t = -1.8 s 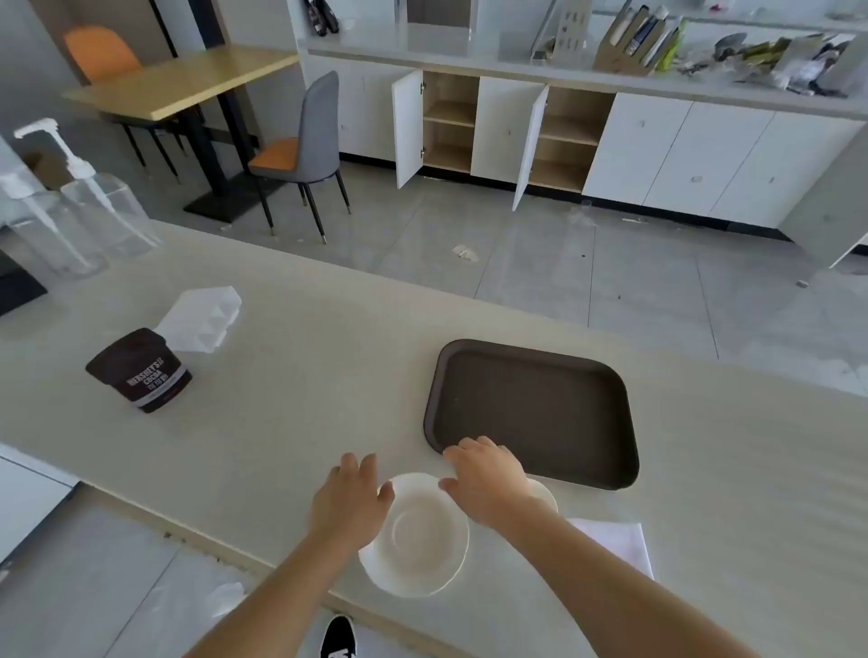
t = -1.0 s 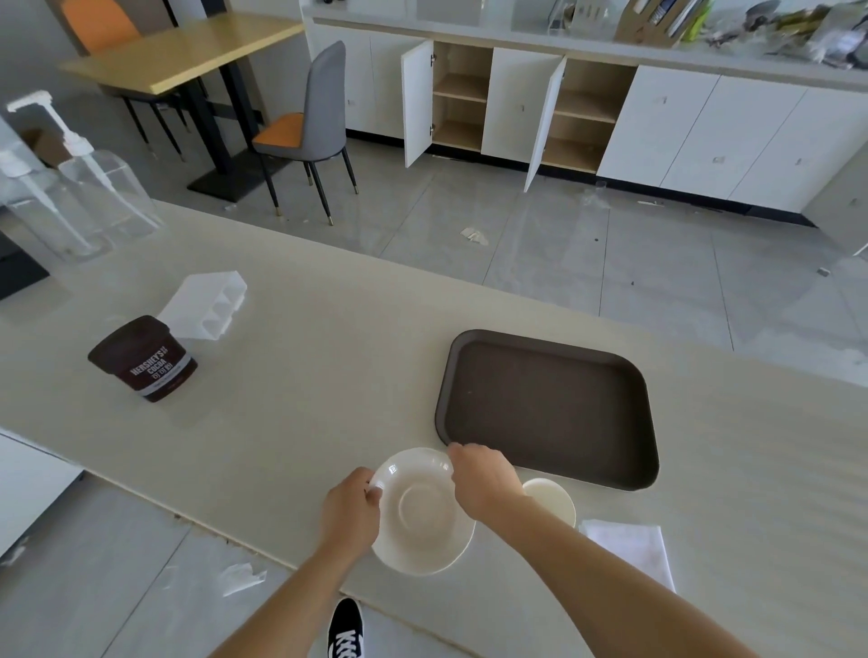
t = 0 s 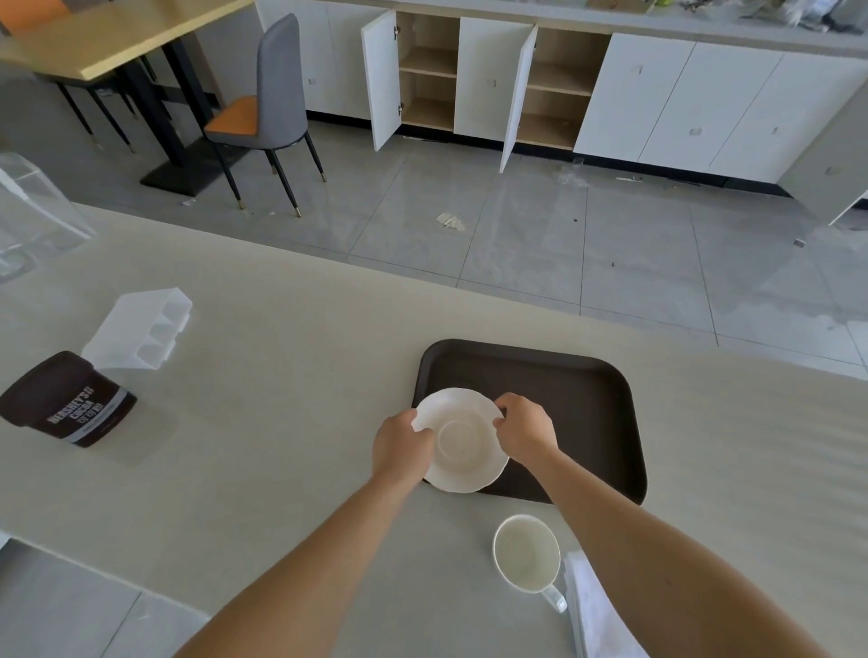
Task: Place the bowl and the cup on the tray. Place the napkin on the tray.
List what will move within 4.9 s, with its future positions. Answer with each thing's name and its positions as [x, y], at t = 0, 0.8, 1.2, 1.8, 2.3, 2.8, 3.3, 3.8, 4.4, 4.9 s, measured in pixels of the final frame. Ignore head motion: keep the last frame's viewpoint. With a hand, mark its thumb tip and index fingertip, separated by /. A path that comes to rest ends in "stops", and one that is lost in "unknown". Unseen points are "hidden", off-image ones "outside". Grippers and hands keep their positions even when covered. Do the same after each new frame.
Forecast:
white cup with handle: [526, 555] [526, 555] [526, 555] [520, 555] [534, 521] [547, 451] stops
folded white napkin: [597, 617] [597, 617] [597, 617] [597, 617] [597, 617] [597, 617] [597, 617] [597, 617] [597, 617] [620, 624]
left hand: [421, 438]/[421, 429] [415, 441]/[419, 444] [389, 488]/[378, 453] stops
right hand: [502, 417]/[494, 413] [510, 425]/[499, 436] [557, 480]/[548, 478] [540, 598]/[548, 591] [567, 551]/[566, 536] [576, 469]/[574, 462] [578, 467]/[574, 453] [621, 504]/[621, 483] [630, 586]/[669, 570] [618, 595]/[649, 599]

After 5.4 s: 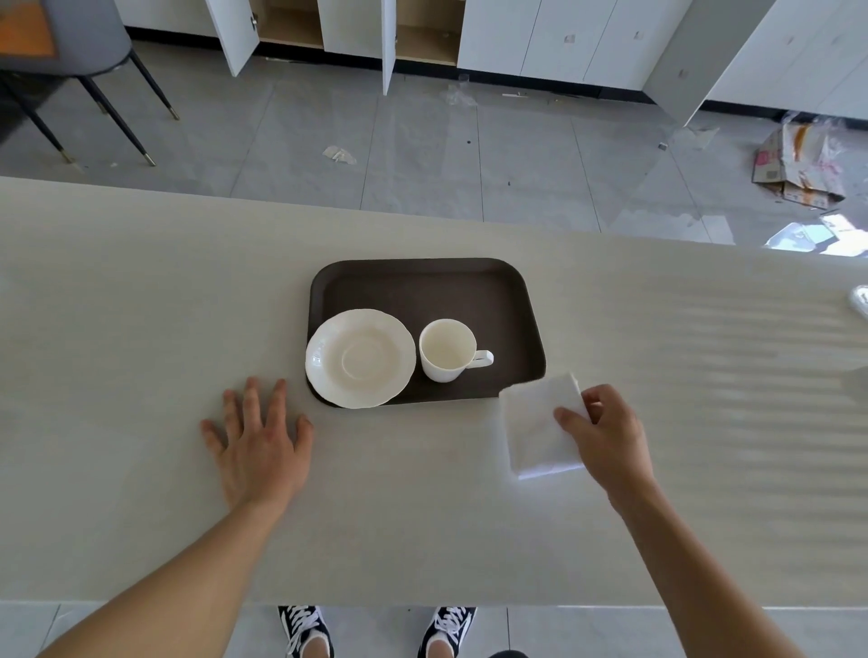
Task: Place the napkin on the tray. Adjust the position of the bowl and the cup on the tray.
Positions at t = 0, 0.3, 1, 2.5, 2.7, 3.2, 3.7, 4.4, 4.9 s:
shallow white bowl: [361, 358] [361, 358] [361, 358] [359, 357] [359, 358] [361, 348] [364, 320] [359, 301] [355, 298]
folded white napkin: [544, 426] [558, 331] [521, 329] [503, 297] stops
right hand: [559, 411]/[574, 412] [578, 322]/[590, 319] [544, 340]/[553, 337] [392, 308]/[402, 311] [388, 310]/[391, 314] [391, 304]/[387, 308] [401, 288]/[399, 291] stops

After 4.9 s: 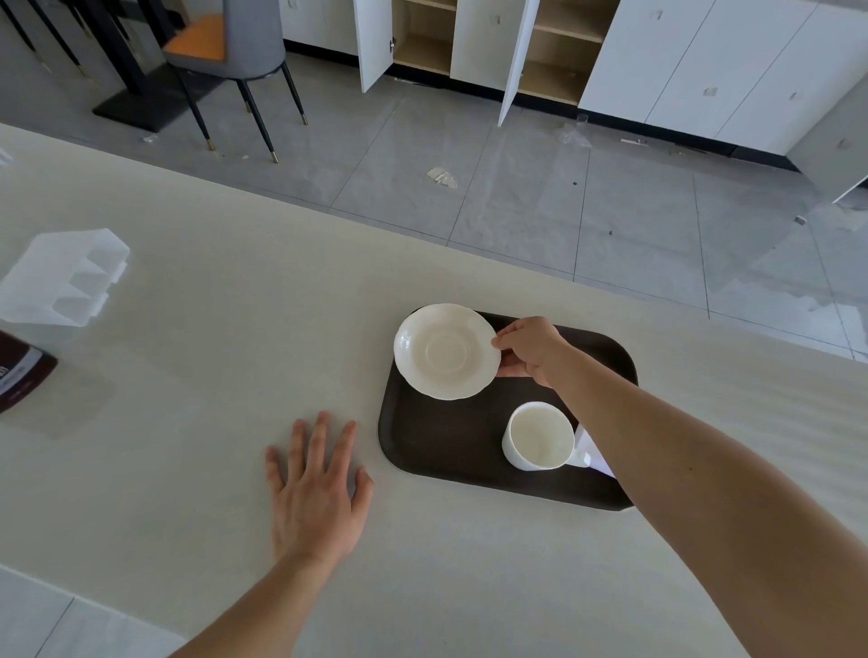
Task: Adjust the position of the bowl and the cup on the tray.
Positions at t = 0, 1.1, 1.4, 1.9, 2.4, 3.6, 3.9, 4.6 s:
white cup with handle: [538, 437] [537, 436] [538, 427] [545, 375] [541, 366] [538, 357] stops
right hand: [494, 346]/[494, 344] [576, 449]/[575, 454] [577, 442]/[575, 453] [570, 395]/[569, 416] [555, 388]/[558, 408] [535, 382]/[538, 394] [534, 382]/[539, 395] [588, 403]/[590, 410]

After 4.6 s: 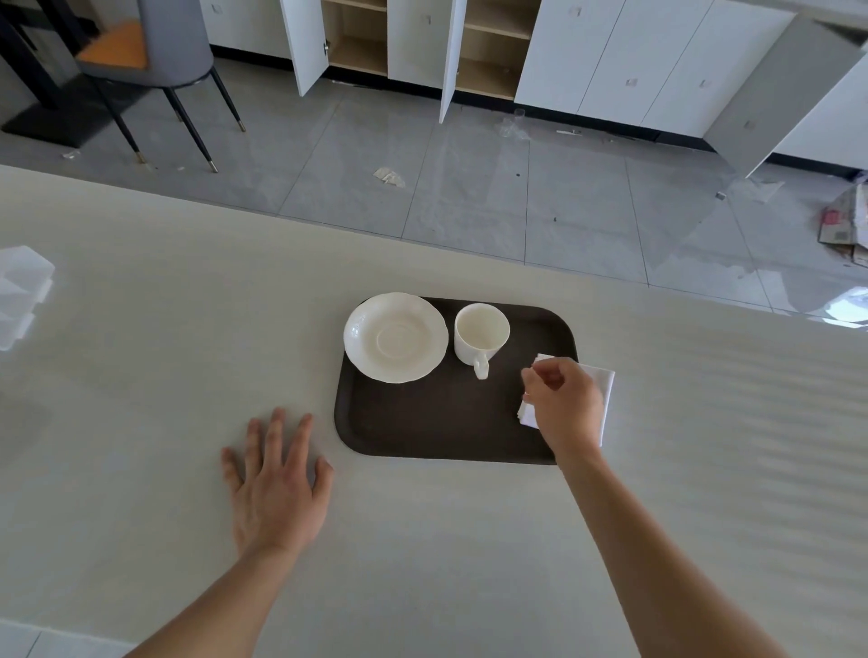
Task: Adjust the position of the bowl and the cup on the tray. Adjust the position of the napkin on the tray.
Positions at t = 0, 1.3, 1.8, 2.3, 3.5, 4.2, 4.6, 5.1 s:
folded white napkin: [583, 387] [548, 363] [543, 361] [548, 363] [604, 360] [605, 346] stops
left hand: [315, 464]/[302, 423] [316, 463]/[302, 424] [316, 463]/[302, 424] [317, 464]/[302, 424] [524, 424]/[521, 385] [529, 422]/[518, 375] [535, 424]/[521, 372] [536, 421]/[521, 370]
right hand: [528, 369]/[530, 375] [574, 360]/[573, 374] [566, 360]/[570, 355] [544, 380]/[554, 357] [560, 397]/[558, 375] [565, 379]/[562, 370] [567, 380]/[567, 376] [569, 387]/[572, 391]

